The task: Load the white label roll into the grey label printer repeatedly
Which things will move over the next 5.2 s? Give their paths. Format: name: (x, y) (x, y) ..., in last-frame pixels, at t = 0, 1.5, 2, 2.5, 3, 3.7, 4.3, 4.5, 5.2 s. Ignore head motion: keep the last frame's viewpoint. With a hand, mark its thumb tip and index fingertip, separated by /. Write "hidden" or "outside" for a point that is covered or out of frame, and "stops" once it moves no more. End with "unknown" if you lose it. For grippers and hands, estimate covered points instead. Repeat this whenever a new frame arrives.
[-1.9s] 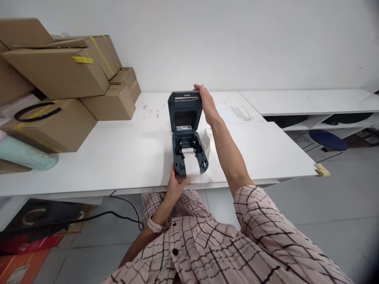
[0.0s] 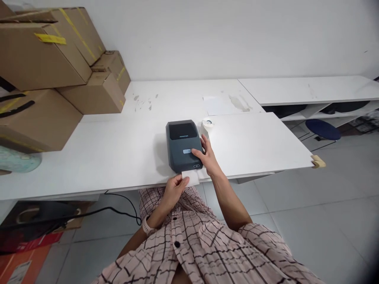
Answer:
grey label printer: (184, 146) (183, 133) (182, 133) stops
small white label roll: hidden (182, 147) (230, 143) (217, 143) stops
large white label roll: (208, 125) (208, 125) (208, 125) (208, 125) (208, 125) (179, 141) stops
left hand: (190, 178)/(183, 189) (170, 147)/(167, 132) (170, 146)/(169, 135) (169, 146)/(163, 131) (169, 146)/(163, 131) (169, 146)/(164, 132) (170, 145)/(166, 133) (171, 144)/(164, 137) (178, 162)/(169, 152)
right hand: (192, 150)/(200, 134) (177, 146)/(178, 147) (229, 149)/(225, 139) (224, 137)/(223, 126) (207, 122)/(204, 121) (179, 149)/(173, 137) (181, 169)/(175, 158) (181, 170)/(174, 157) (200, 76)/(191, 71)

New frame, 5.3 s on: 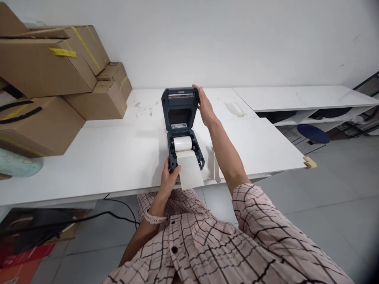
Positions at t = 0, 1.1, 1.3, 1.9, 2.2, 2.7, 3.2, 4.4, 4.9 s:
grey label printer: (183, 134) (185, 149) (185, 149) (185, 148) (186, 148) (185, 149) (187, 149) (184, 135) (183, 131)
left hand: (180, 165)/(170, 156) (179, 161)/(172, 152) (176, 171)/(170, 167) (187, 180)/(180, 189) (170, 172)/(169, 170) (175, 166)/(168, 155) (172, 167)/(169, 154) (173, 151)/(170, 145) (172, 151)/(170, 146)
right hand: (201, 87)/(190, 83) (198, 156)/(200, 148) (198, 156)/(201, 148) (193, 154)/(203, 140) (189, 153)/(199, 137) (196, 152)/(200, 142) (205, 150)/(201, 142) (178, 133)/(176, 122) (189, 153)/(177, 139)

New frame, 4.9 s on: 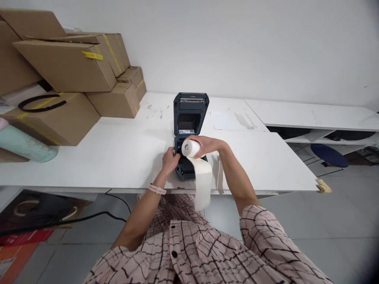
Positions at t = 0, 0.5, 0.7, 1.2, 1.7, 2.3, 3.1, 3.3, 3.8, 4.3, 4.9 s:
grey label printer: (190, 136) (189, 140) (188, 140) (190, 141) (190, 139) (190, 139) (190, 139) (190, 140) (189, 140) (192, 148) (191, 154)
small white label roll: (223, 153) (223, 153) (223, 153) (229, 149) (190, 155) stops
large white label roll: (191, 148) (214, 140) (213, 143) stops
left hand: (177, 154)/(176, 149) (177, 155)/(176, 148) (177, 155)/(176, 149) (178, 155)/(176, 148) (178, 154)/(176, 148) (185, 154)/(180, 145) (185, 155)/(180, 144) (185, 153)/(181, 143) (191, 179)/(176, 162) (172, 171)/(174, 162) (185, 168)/(177, 159)
right hand: (193, 158)/(184, 143) (211, 146)/(211, 134) (216, 149)/(214, 137) (229, 152)/(218, 145) (189, 157)/(182, 157) (196, 178)/(186, 172) (199, 180)/(189, 176) (198, 179)/(189, 176) (212, 135)/(210, 118) (216, 133)/(203, 129) (204, 160)/(206, 151)

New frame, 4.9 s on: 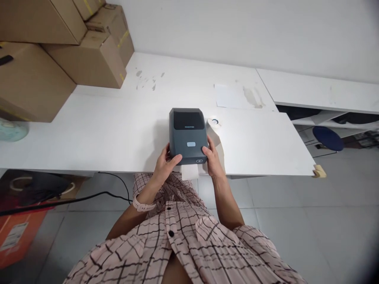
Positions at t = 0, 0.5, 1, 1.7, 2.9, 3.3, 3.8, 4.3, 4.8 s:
grey label printer: (188, 137) (189, 137) (188, 138) (190, 135) (186, 121) (185, 120) (186, 121) (186, 121) (187, 117)
small white label roll: (187, 141) (187, 141) (187, 141) (187, 141) (264, 143) (228, 133) (224, 132) stops
large white label roll: (214, 124) (214, 124) (214, 124) (214, 124) (214, 124) (214, 124) (215, 124) (218, 114) (184, 131)
left hand: (180, 154)/(172, 142) (193, 171)/(185, 179) (182, 172)/(177, 179) (167, 134)/(166, 119) (174, 138)/(168, 119) (173, 138)/(168, 119) unknown
right hand: (202, 146)/(205, 134) (203, 145)/(205, 134) (193, 142)/(207, 121) (226, 124)/(218, 109) (254, 149)/(256, 137) (224, 138)/(223, 131) (217, 133)/(212, 115) (211, 113)/(207, 102) (178, 141)/(174, 126)

